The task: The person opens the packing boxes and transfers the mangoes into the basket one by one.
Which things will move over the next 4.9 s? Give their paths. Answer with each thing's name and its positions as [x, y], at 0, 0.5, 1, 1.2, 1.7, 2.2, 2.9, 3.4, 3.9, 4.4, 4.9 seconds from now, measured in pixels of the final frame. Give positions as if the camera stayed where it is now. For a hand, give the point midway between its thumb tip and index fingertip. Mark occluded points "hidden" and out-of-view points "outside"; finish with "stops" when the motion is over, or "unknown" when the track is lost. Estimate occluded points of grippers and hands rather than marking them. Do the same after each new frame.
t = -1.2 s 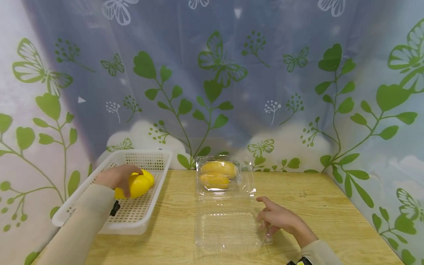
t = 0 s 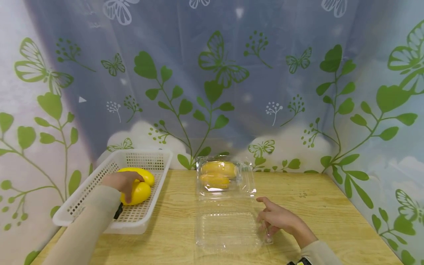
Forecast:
yellow mango: [134, 194] [134, 192] [133, 191] [132, 189] [131, 187] stops
left hand: [139, 189] [138, 186] [138, 185] [138, 184] [138, 181] [138, 173] [204, 191] [211, 195] [204, 198] [199, 197] [198, 196]

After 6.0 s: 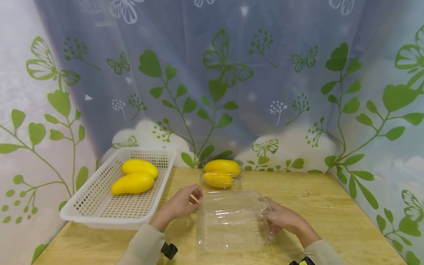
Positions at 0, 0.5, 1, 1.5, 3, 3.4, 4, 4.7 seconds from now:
empty clear plastic clamshell box: [233, 219] [236, 219] [254, 217] [275, 211] [293, 204] [291, 201] [295, 198] [305, 201]
right hand: [255, 202] [257, 202] [270, 199] [293, 196] [316, 187] [315, 188] [318, 198] unknown

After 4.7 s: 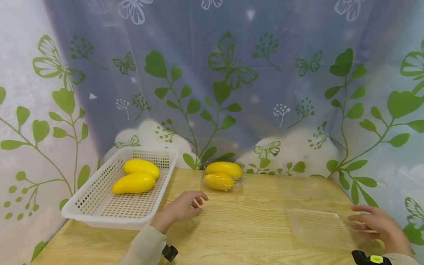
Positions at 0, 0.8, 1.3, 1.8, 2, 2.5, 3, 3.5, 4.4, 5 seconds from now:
empty clear plastic clamshell box: [305, 204] [319, 209] stops
clear clamshell box with two mangoes: [223, 176] [223, 176] [223, 176] [223, 176] [223, 176] [222, 176] [223, 180] [224, 183] [225, 195] [225, 205]
left hand: [205, 201] [204, 199] [202, 181] [205, 170] [205, 169] [206, 173] [205, 179] [205, 184] [204, 196] [202, 206]

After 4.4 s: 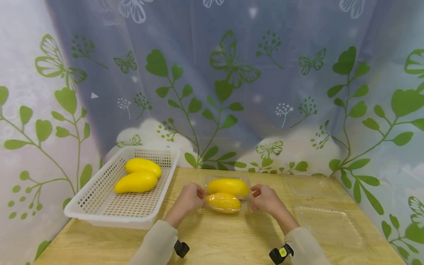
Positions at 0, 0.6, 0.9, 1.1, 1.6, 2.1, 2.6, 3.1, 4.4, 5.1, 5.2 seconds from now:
clear clamshell box with two mangoes: [227, 194] [227, 204] [227, 206] [228, 207] [227, 207] [226, 206] [226, 205] [227, 206] [228, 207] [228, 205] [228, 203]
left hand: [206, 195] [205, 206] [205, 209] [206, 209] [208, 200] [208, 200] [211, 200] [215, 202] [213, 202] stops
right hand: [248, 191] [250, 200] [250, 202] [251, 202] [246, 200] [239, 205] [236, 204] [238, 205] [240, 203] [244, 197] [243, 194]

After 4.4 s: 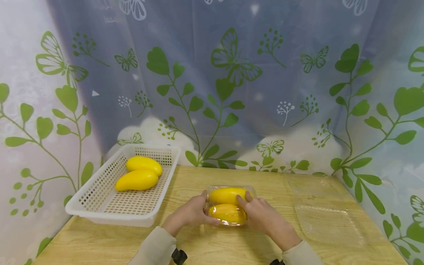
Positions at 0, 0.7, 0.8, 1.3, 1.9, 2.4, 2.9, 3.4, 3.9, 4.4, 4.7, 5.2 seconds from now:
right hand: [241, 201] [245, 195] [244, 192] [255, 192] [254, 193] [253, 194] stops

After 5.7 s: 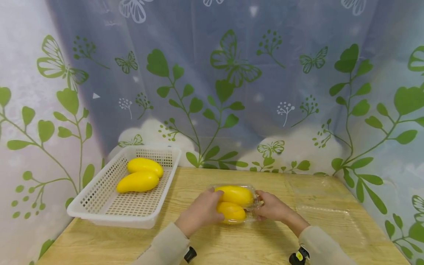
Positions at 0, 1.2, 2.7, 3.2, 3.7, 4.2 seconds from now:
left hand: [221, 201] [217, 201] [216, 192] [214, 180] [212, 174] [214, 163]

